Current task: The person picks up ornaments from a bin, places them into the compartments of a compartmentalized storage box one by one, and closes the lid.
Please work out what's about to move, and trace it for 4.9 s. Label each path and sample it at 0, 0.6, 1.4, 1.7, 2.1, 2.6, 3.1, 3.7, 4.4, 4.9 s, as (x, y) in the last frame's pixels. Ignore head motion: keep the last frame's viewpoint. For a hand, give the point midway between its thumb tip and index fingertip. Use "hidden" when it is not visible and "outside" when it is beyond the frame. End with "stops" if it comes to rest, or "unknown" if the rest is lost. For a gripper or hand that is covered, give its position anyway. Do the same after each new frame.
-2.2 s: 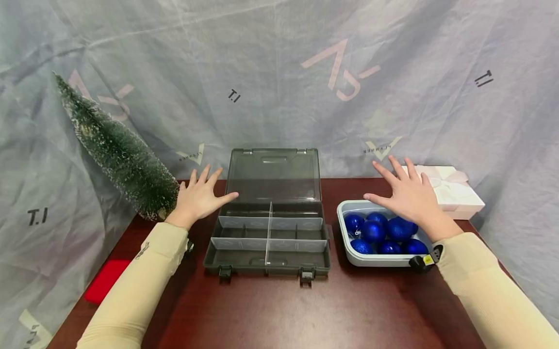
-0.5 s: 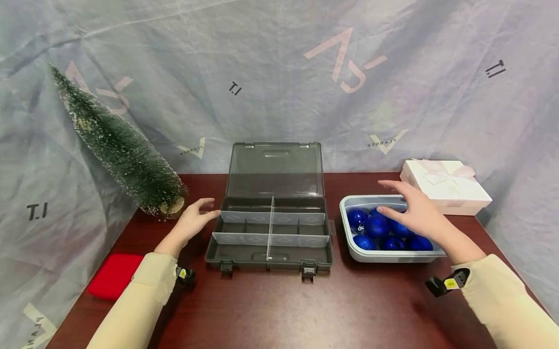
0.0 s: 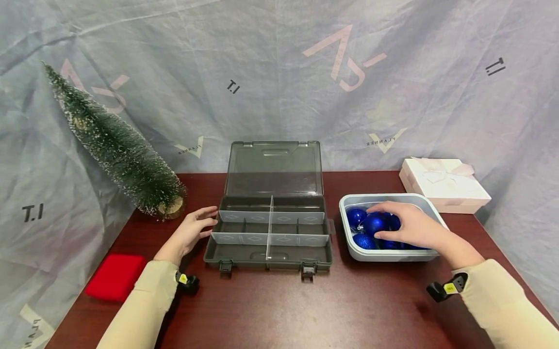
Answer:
matte blue ball ornament: (375, 224) (374, 224) (357, 203) (332, 200) (292, 196) (261, 187) (249, 189) (251, 202) stops
right hand: (374, 225) (373, 226) (357, 203) (332, 201) (292, 197) (261, 187) (249, 187) (252, 201) (253, 199) (270, 190)

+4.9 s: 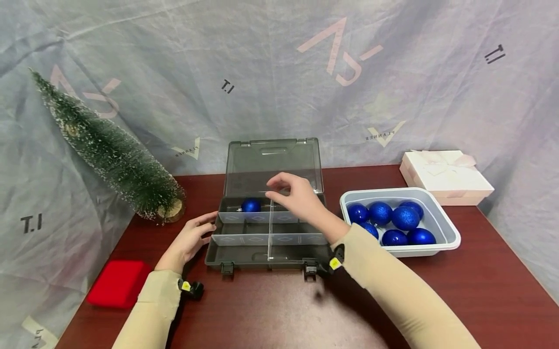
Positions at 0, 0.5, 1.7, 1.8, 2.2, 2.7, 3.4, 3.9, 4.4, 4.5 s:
glittery blue ball ornament: (369, 232) (369, 232) (369, 232) (365, 234) (366, 235) (365, 228) (354, 207) (319, 191) (296, 199) (296, 200)
right hand: (269, 190) (311, 196) (363, 230) (363, 234) (365, 237) (366, 226) (358, 203) (323, 187) (301, 194) (301, 194)

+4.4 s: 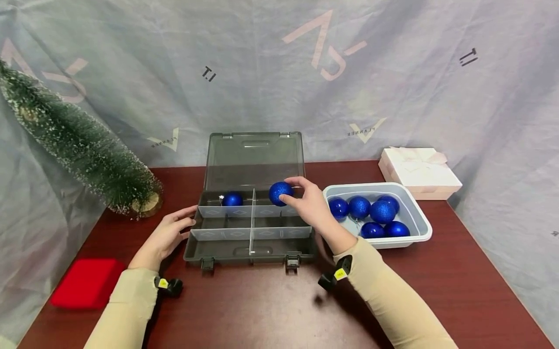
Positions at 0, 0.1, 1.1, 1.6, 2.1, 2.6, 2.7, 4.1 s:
glittery blue ball ornament: (280, 194) (280, 195) (270, 200) (275, 198) stops
glittery blue ball ornament: (383, 211) (383, 211) (383, 211) (383, 211) (383, 211) (383, 211) (382, 210) (366, 186)
right hand: (285, 189) (284, 189) (282, 193) (283, 186) (354, 178) (389, 196) (389, 198) (373, 182)

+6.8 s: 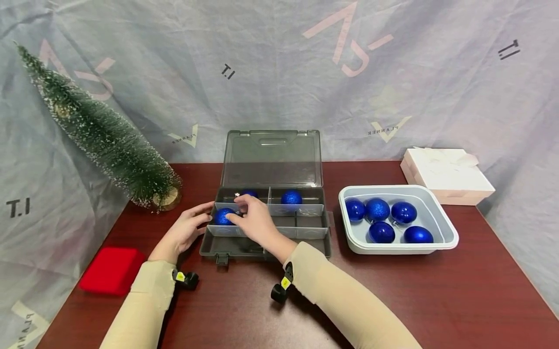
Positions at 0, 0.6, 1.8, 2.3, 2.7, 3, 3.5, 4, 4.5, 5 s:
glittery blue ball ornament: (376, 209) (376, 209) (376, 209) (376, 209) (377, 212) (381, 209) (376, 190) (336, 181) (281, 193) (258, 207)
right hand: (233, 208) (243, 205) (370, 187) (380, 201) (380, 208) (384, 203) (381, 185) (341, 177) (284, 189) (262, 204)

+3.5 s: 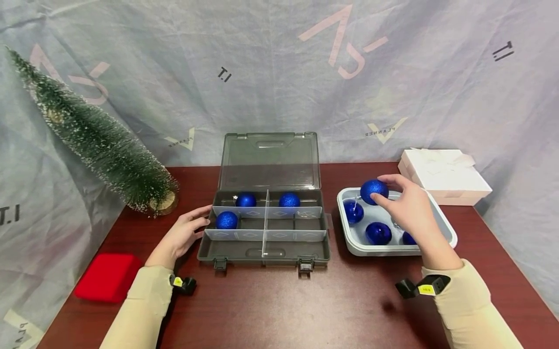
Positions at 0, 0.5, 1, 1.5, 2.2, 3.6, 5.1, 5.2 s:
glittery blue ball ornament: (374, 192) (334, 183) (278, 196) (255, 210) (252, 222) stops
shiny blue ball ornament: (353, 211) (353, 211) (353, 211) (353, 211) (353, 211) (353, 211) (358, 201) (359, 198)
right hand: (379, 186) (339, 179) (282, 192) (260, 207) (260, 212) (355, 199) (364, 199) (365, 196)

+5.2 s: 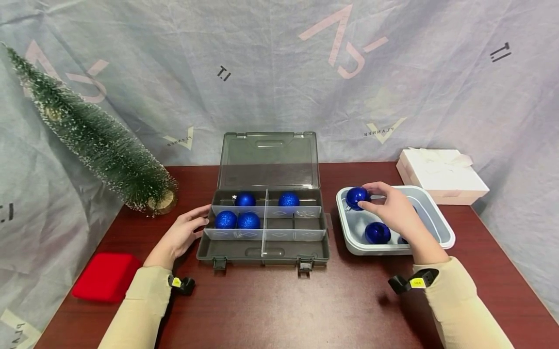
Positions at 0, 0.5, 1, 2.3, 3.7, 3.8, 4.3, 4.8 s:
shiny blue ball ornament: (358, 198) (351, 189) (323, 194) (282, 215) (280, 222) stops
right hand: (364, 196) (358, 186) (331, 191) (288, 215) (320, 206) (328, 205) (370, 199) (378, 216)

